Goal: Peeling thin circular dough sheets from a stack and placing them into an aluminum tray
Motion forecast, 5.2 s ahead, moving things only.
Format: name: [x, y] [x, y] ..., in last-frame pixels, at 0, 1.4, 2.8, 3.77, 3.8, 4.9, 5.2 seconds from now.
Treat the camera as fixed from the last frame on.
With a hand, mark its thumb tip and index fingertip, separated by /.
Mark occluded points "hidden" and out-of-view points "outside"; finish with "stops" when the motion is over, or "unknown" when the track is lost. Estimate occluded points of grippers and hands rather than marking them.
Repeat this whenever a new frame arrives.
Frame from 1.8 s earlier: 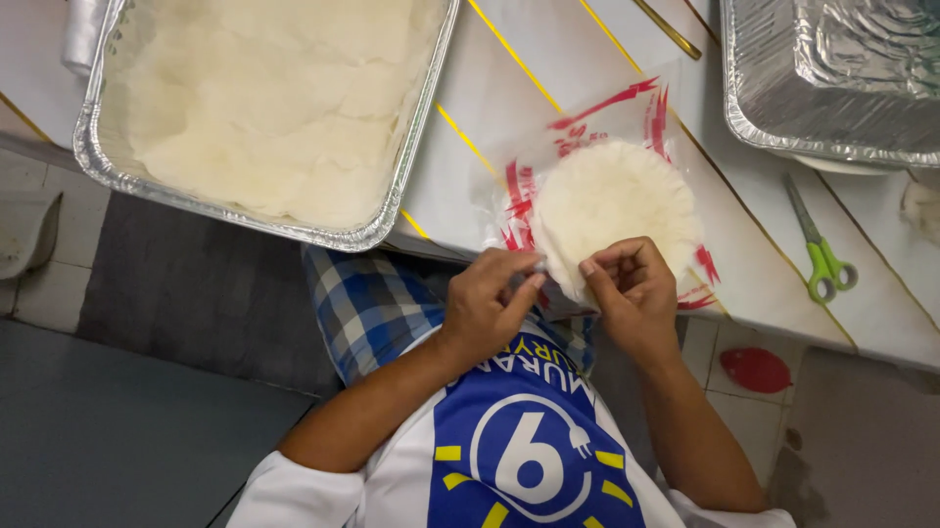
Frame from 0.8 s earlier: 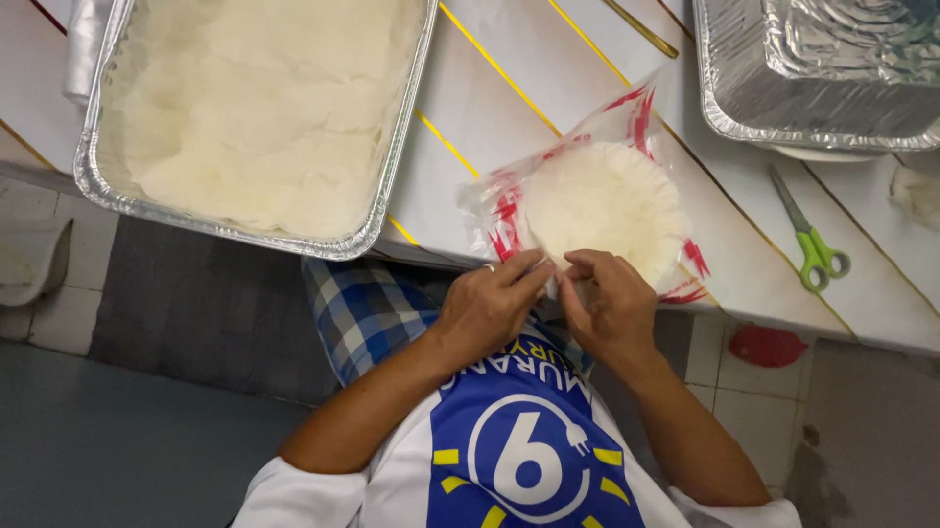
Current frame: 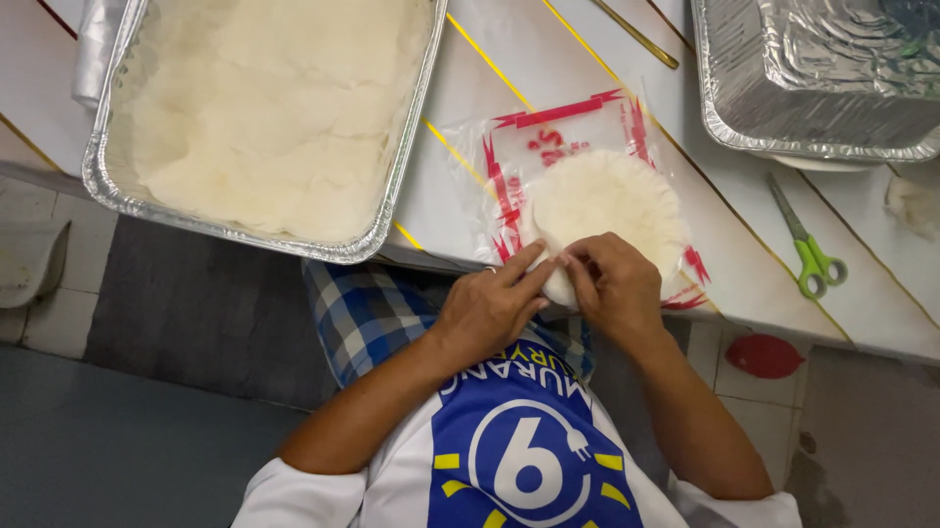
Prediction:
thin round dough sheet: [602, 217] [623, 185] [624, 185] [621, 185] stops
stack of round dough sheets: [602, 227] [617, 193] [614, 206] stops
left hand: [548, 299]/[556, 263] [609, 289]/[607, 276] [593, 304]/[585, 240] [592, 303]/[584, 243] [593, 303]/[584, 243] [590, 322]/[579, 255] [592, 320]/[580, 256]
right hand: [562, 259]/[570, 254] [616, 254]/[624, 252] [607, 231]/[615, 237] [610, 226]/[617, 237] [610, 225]/[617, 237] [590, 225]/[597, 234] [596, 224]/[604, 232]

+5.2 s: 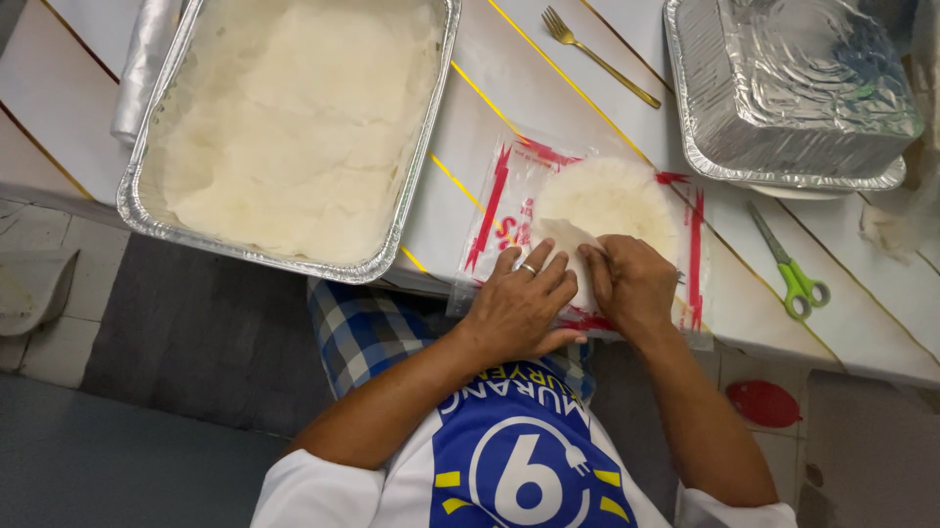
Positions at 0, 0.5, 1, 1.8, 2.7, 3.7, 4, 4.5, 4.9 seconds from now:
thin round dough sheet: [605, 208] [605, 211] [608, 217] [614, 218] [623, 214] [623, 209] [624, 208] stops
left hand: [587, 337]/[575, 276] [584, 335]/[574, 276] [586, 335]/[589, 273] [593, 337]/[593, 273] [629, 271]/[626, 274] [627, 270]/[629, 265] [633, 277]/[639, 269] [639, 265]/[634, 266] [636, 262]/[640, 259]
right hand: [589, 247]/[597, 255] [593, 241]/[607, 250] [606, 280]/[615, 278] [623, 288]/[638, 265] [635, 295]/[655, 273] [633, 291]/[651, 280] [633, 290]/[653, 274] [635, 293]/[667, 267] [638, 293]/[673, 266]

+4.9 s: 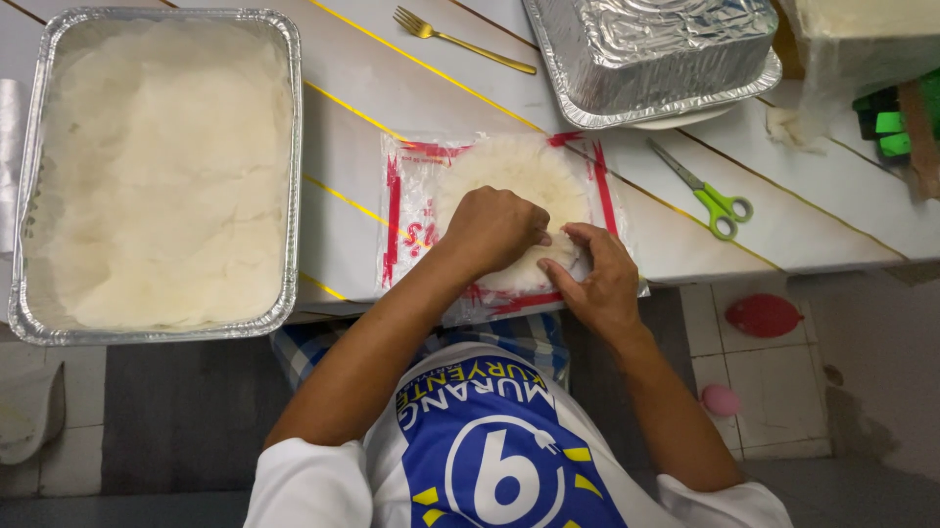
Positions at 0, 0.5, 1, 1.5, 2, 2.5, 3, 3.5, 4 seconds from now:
left hand: [536, 234]/[541, 230] [533, 232]/[539, 222] [533, 238]/[532, 227] [519, 212]/[518, 215] [537, 225]/[532, 207] [540, 211]/[543, 207] [534, 209]/[541, 199] stops
right hand: [549, 263]/[572, 228] [528, 298]/[534, 281] [518, 291]/[524, 257] [514, 290]/[525, 252] [518, 290]/[532, 246] [521, 282]/[536, 242] [519, 277]/[541, 235] [517, 283]/[541, 238] [513, 282]/[539, 234]

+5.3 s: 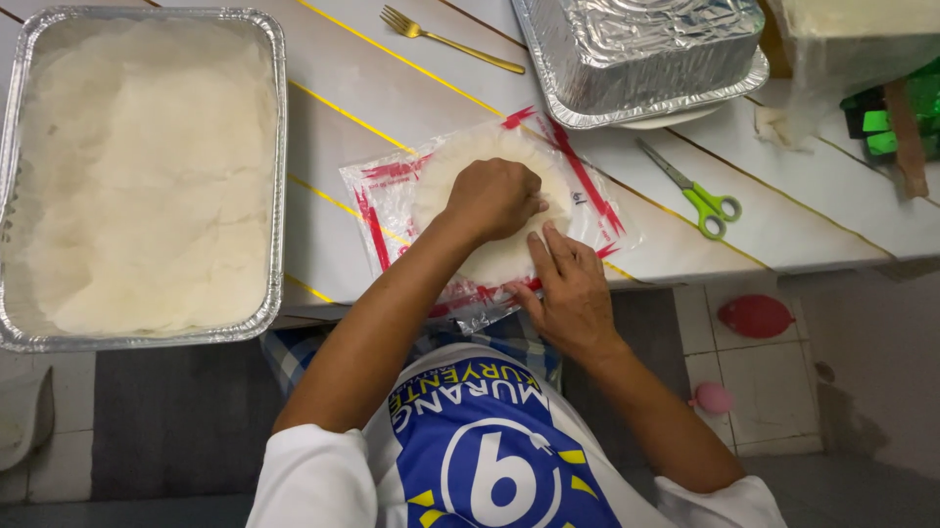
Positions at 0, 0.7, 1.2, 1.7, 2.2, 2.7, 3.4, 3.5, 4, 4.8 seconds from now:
thin round dough sheet: [496, 158] [499, 169] [483, 185] [475, 211] [441, 206] [437, 199] [431, 197] [432, 197] [427, 199] [435, 192]
stack of round dough sheets: [493, 207] [493, 207] [484, 214] [476, 240] [442, 241] [432, 245] stops
clear plastic wrapper with red print: [486, 214] [486, 214] [481, 220] [477, 240] [444, 231] stops
left hand: [533, 201]/[533, 195] [507, 241]/[515, 214] [464, 236]/[463, 227] [483, 305]/[474, 288] [459, 304]/[445, 275] [454, 305]/[441, 278] [454, 304]/[441, 277] [455, 303]/[442, 277] [462, 306]/[432, 264] [453, 299]/[421, 262]
right hand: [505, 282]/[529, 233] [509, 290]/[526, 251] [488, 232]/[499, 228] [488, 255]/[494, 253] [456, 235]/[462, 228] [440, 236]/[447, 234] [442, 221]/[450, 221] [444, 217]/[451, 216] [442, 222]/[446, 206] [445, 210]/[454, 208]

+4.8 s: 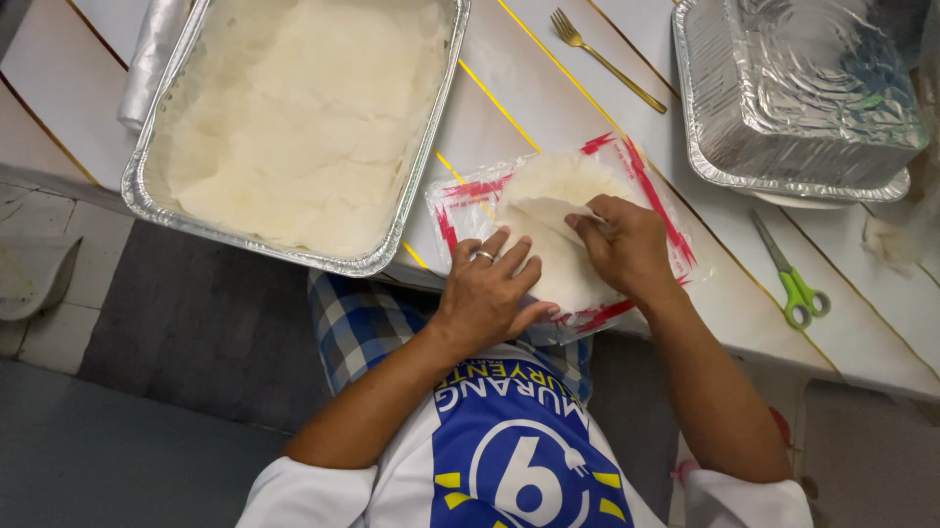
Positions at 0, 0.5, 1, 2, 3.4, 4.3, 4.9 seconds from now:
thin round dough sheet: [568, 199] [579, 203] [565, 182] [544, 171] [561, 195] [580, 183] [563, 214]
stack of round dough sheets: [566, 249] [566, 249] [566, 245] [559, 236] [564, 239] [561, 231] [563, 257]
left hand: [559, 306]/[539, 261] [560, 306]/[538, 261] [551, 261]/[534, 237] [554, 262]/[545, 220] [563, 283]/[548, 230] [562, 285]/[549, 230] [553, 284]/[540, 243]
right hand: [573, 219]/[581, 221] [585, 203]/[593, 207] [579, 226]/[573, 183] [543, 185]/[549, 190] [579, 206]/[573, 198] [613, 179]/[615, 181] [600, 264]/[583, 215]

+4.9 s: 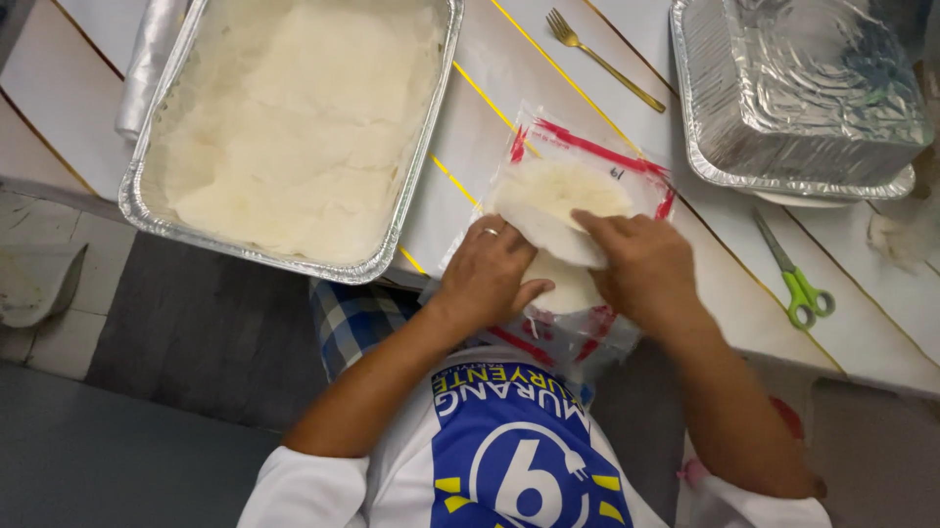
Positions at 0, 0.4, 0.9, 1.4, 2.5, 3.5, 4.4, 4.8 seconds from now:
thin round dough sheet: [560, 217] [557, 200] [581, 204] [594, 197] [584, 195] [594, 168] [578, 176] [584, 171]
stack of round dough sheets: [560, 261] [558, 248] [562, 250] [562, 247] [562, 251] [566, 238] [563, 245] [557, 240]
left hand: [551, 288]/[537, 247] [542, 289]/[529, 234] [547, 286]/[531, 237] [547, 282]/[530, 235] [535, 244]/[533, 206] [540, 247]/[520, 213] [545, 249]/[534, 206] [546, 249]/[525, 196]
right hand: [598, 267]/[580, 219] [583, 216]/[577, 211] [622, 188]/[620, 180] [635, 185]/[637, 184] [614, 186]/[606, 172] [649, 166]/[640, 155] [606, 179]/[584, 149] [618, 154]/[610, 138]

